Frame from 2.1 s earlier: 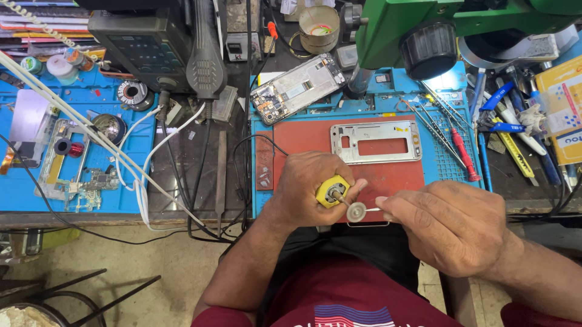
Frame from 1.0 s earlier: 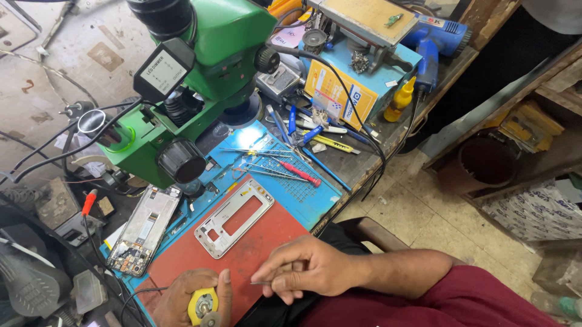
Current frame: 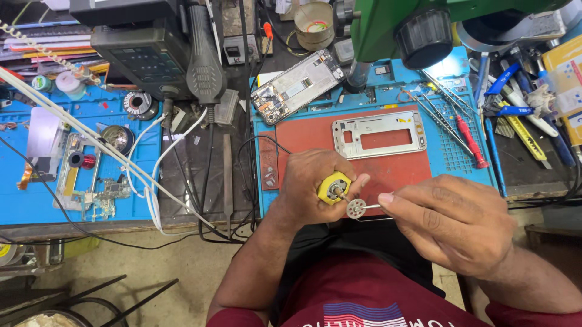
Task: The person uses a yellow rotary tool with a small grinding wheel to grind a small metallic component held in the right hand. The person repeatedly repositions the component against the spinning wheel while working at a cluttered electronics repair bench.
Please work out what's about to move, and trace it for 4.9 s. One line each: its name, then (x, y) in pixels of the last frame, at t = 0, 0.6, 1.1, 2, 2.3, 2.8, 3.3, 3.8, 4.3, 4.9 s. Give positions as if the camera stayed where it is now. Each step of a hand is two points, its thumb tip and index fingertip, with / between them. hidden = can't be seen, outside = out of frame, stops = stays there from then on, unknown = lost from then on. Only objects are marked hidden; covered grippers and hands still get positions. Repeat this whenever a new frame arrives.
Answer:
right hand: (398, 212)/(390, 195) (396, 210)/(390, 192) (395, 206)/(389, 194) (392, 201)/(390, 196) (389, 202)/(390, 199) (393, 201)/(393, 199) (391, 199)/(392, 200) (395, 199)/(395, 201) (396, 203)/(397, 200) (399, 205)/(397, 198)

